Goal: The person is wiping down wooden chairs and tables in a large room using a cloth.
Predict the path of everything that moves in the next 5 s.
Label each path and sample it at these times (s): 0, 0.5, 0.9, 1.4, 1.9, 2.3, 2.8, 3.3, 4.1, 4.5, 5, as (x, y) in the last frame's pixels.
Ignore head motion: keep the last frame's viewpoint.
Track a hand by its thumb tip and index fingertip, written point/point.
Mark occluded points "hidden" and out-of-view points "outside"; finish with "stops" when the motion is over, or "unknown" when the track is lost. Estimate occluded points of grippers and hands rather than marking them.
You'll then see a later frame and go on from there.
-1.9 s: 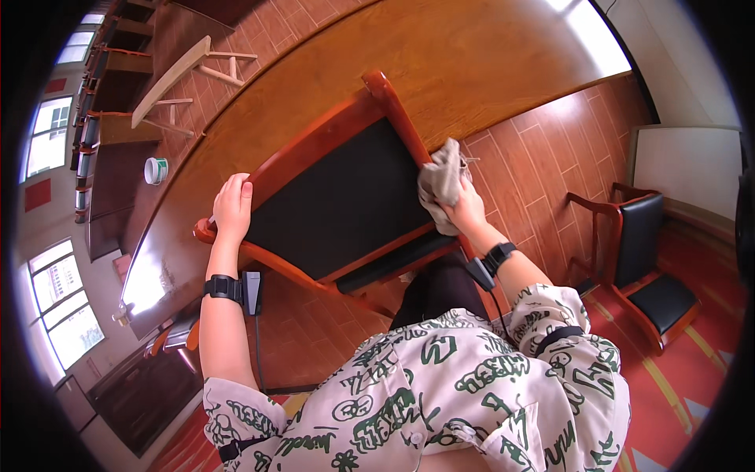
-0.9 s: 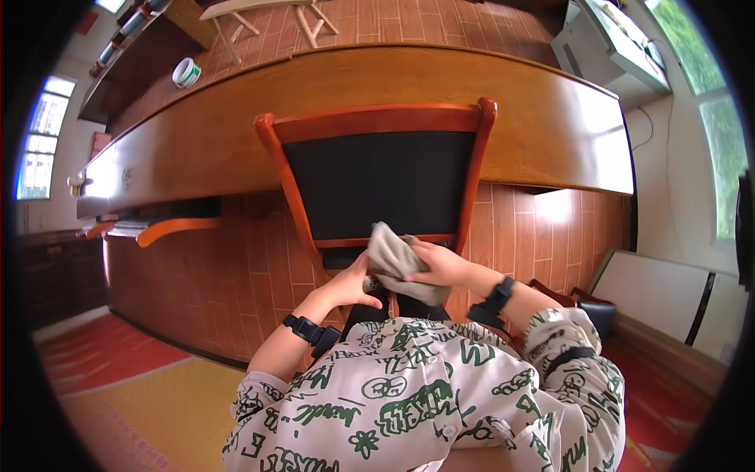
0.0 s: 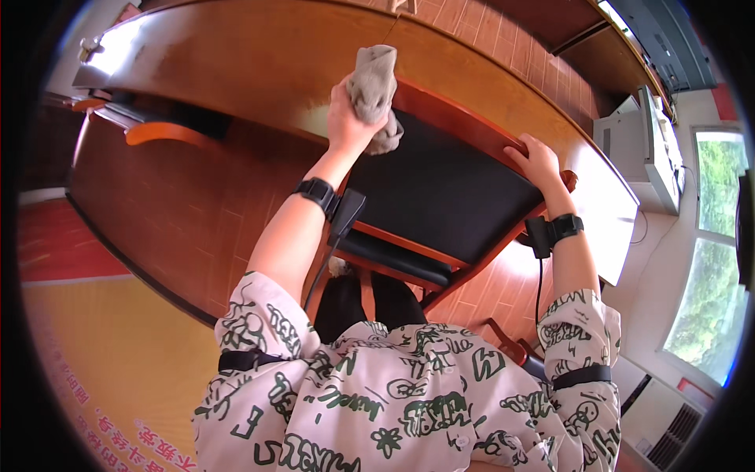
grey-beige cloth: (375, 97) (329, 243) (316, 261) (418, 119) (373, 235) (426, 124) (352, 262) (415, 135) (460, 200) (492, 139) (436, 263)
left hand: (389, 110)/(356, 78) (338, 252)/(319, 234) (327, 272)/(312, 258) (405, 146)/(420, 118) (365, 254)/(374, 233) (414, 143)/(420, 111) (348, 272)/(355, 257) (411, 159)/(420, 135) (467, 235)/(461, 160) (430, 112)/(436, 73) (425, 121)/(426, 86)
right hand: (504, 151)/(519, 148) (533, 157)/(544, 147) (542, 154)/(553, 141) (515, 153)/(530, 150) (505, 149)/(524, 147) (496, 148)/(516, 148) (487, 144)/(506, 142) (492, 128)/(486, 127) (432, 232)/(479, 185) (487, 165)/(482, 130) (439, 286)/(427, 261)

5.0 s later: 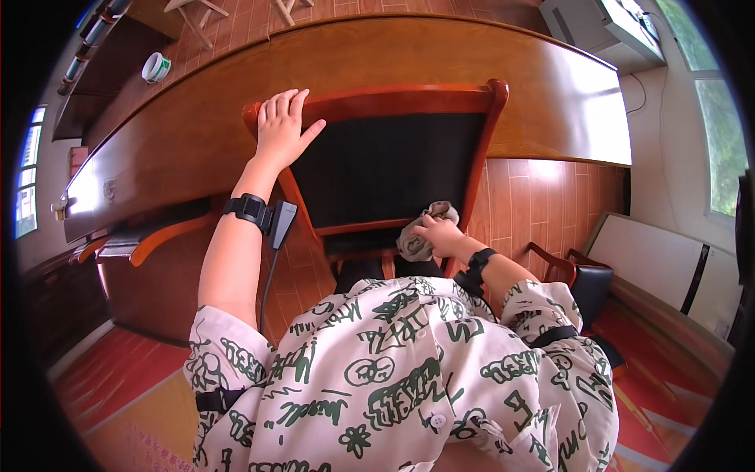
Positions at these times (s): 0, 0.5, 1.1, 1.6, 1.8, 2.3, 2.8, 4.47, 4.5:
grey-beige cloth: (425, 231) (432, 167) (456, 106) (443, 239) (416, 228) (431, 225) (476, 110) (478, 244) (478, 243)
left hand: (321, 121)/(303, 91) (320, 124)/(304, 92) (320, 125)/(304, 92) (323, 121)/(307, 88) (325, 124)/(310, 91) (332, 118)/(315, 85) (306, 102)/(290, 73) (327, 270)/(312, 258) (332, 259)/(317, 247)
right hand: (438, 252)/(415, 234) (442, 182)/(425, 160) (470, 131)/(463, 101) (441, 252)/(431, 249) (426, 240)/(406, 234) (441, 237)/(418, 228) (493, 135)/(476, 107) (489, 263)/(479, 246) (488, 262)/(478, 246)

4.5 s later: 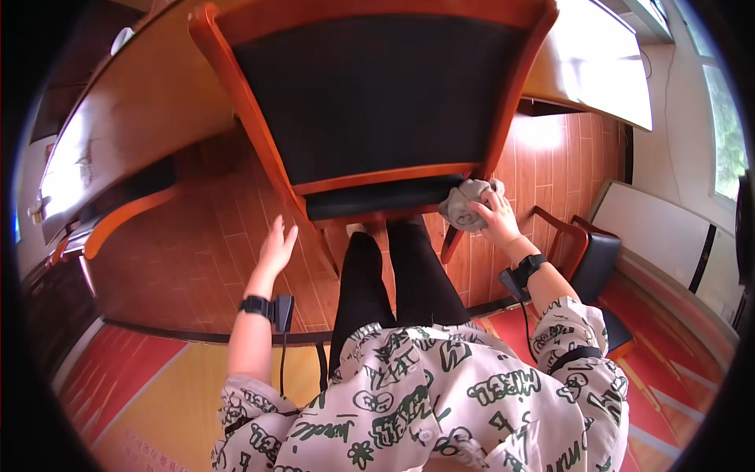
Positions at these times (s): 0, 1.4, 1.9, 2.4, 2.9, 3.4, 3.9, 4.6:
grey-beige cloth: (470, 204) (353, 224) (411, 224) (451, 223) (469, 181) (384, 189) (358, 188) (477, 158)
left hand: (295, 228)/(279, 215) (283, 210)/(291, 211) (295, 206)/(305, 209) (284, 212)/(299, 217) (282, 212)/(295, 216) (282, 211)/(297, 216) (283, 206)/(298, 210) (278, 203)/(270, 186)
right hand: (482, 228)/(470, 207) (380, 234)/(358, 218) (416, 237)/(401, 222) (458, 231)/(450, 219) (470, 194)/(470, 177) (403, 206)/(388, 185) (349, 208)/(340, 192) (497, 177)/(494, 150)

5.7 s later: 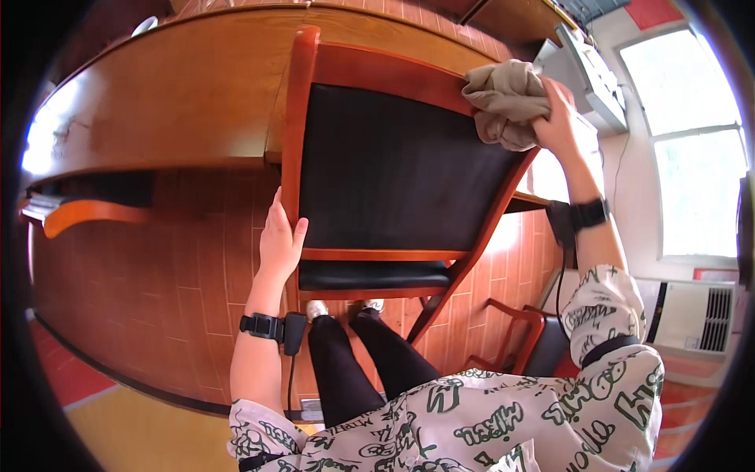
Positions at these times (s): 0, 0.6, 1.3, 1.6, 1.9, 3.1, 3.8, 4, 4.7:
grey-beige cloth: (507, 104) (386, 75) (459, 237) (347, 333) (281, 289) (283, 271) (314, 287) (317, 292) (352, 334)
left hand: (305, 217)/(278, 189) (307, 204)/(283, 178) (263, 293)/(248, 281) (366, 359)/(335, 323) (296, 302)/(264, 284) (307, 284)/(275, 267) (329, 304)/(303, 272) (331, 293)/(297, 267) (357, 333)/(343, 324)
right hand: (534, 107)/(537, 76) (387, 42)/(353, 22) (480, 242)/(455, 236) (367, 345)/(343, 322) (395, 288)/(381, 272) (509, 201)/(522, 197) (498, 203)/(515, 199) (495, 203)/(515, 198) (491, 219)/(516, 204)

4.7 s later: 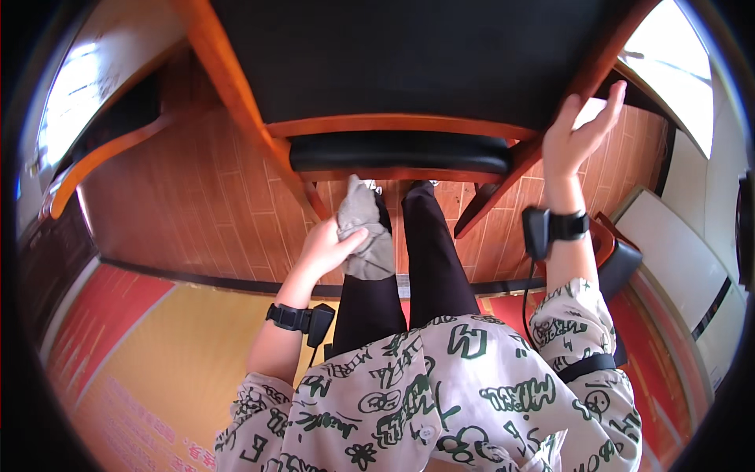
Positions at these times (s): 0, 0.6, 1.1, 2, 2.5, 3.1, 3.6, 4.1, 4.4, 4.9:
grey-beige cloth: (365, 230) (556, 181) (476, 215) (480, 232) (345, 165) (399, 163) (393, 196) (574, 240) (587, 290) (601, 246)
wooden chair with black padding: (407, 77) (407, 77) (407, 77) (407, 77) (407, 77) (407, 77) (407, 77) (407, 77) (408, 50) (408, 222)
left hand: (367, 231)/(357, 216) (381, 121)/(383, 74) unknown
right hand: (563, 99)/(602, 86) (540, 192)/(587, 171) (469, 219)/(494, 195) (478, 252)/(495, 219) (341, 173)/(334, 140) (395, 178)/(390, 143) (398, 205)/(385, 194) (571, 263)/(595, 236) (581, 304)/(605, 277) (592, 287)/(624, 242)

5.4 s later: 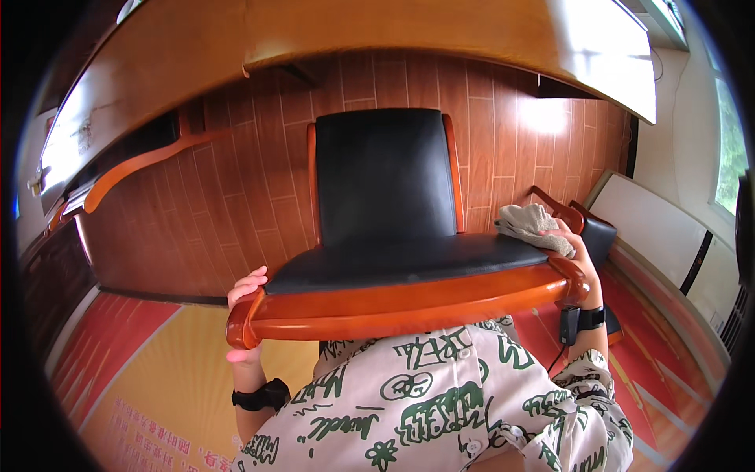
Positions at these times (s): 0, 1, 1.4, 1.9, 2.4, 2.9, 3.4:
grey-beige cloth: (532, 227) (504, 223) (505, 174) (375, 149) (530, 122) outside outside
wooden chair with black padding: (395, 242) (380, 215) (384, 209) (384, 209) (384, 209) (384, 209) (438, 151)
left hand: (223, 365)/(257, 288) (248, 303)/(264, 254) (281, 321)/(298, 262) (357, 385)/(365, 289) (346, 366)/(358, 279) (322, 276)/(333, 222) (336, 210)/(321, 176)
right hand: (546, 257)/(543, 236) (521, 252)/(509, 233) (517, 183)/(500, 156) (386, 173)/(365, 177) (531, 132)/(517, 126) (592, 8)/outside (554, 191)/(559, 173)

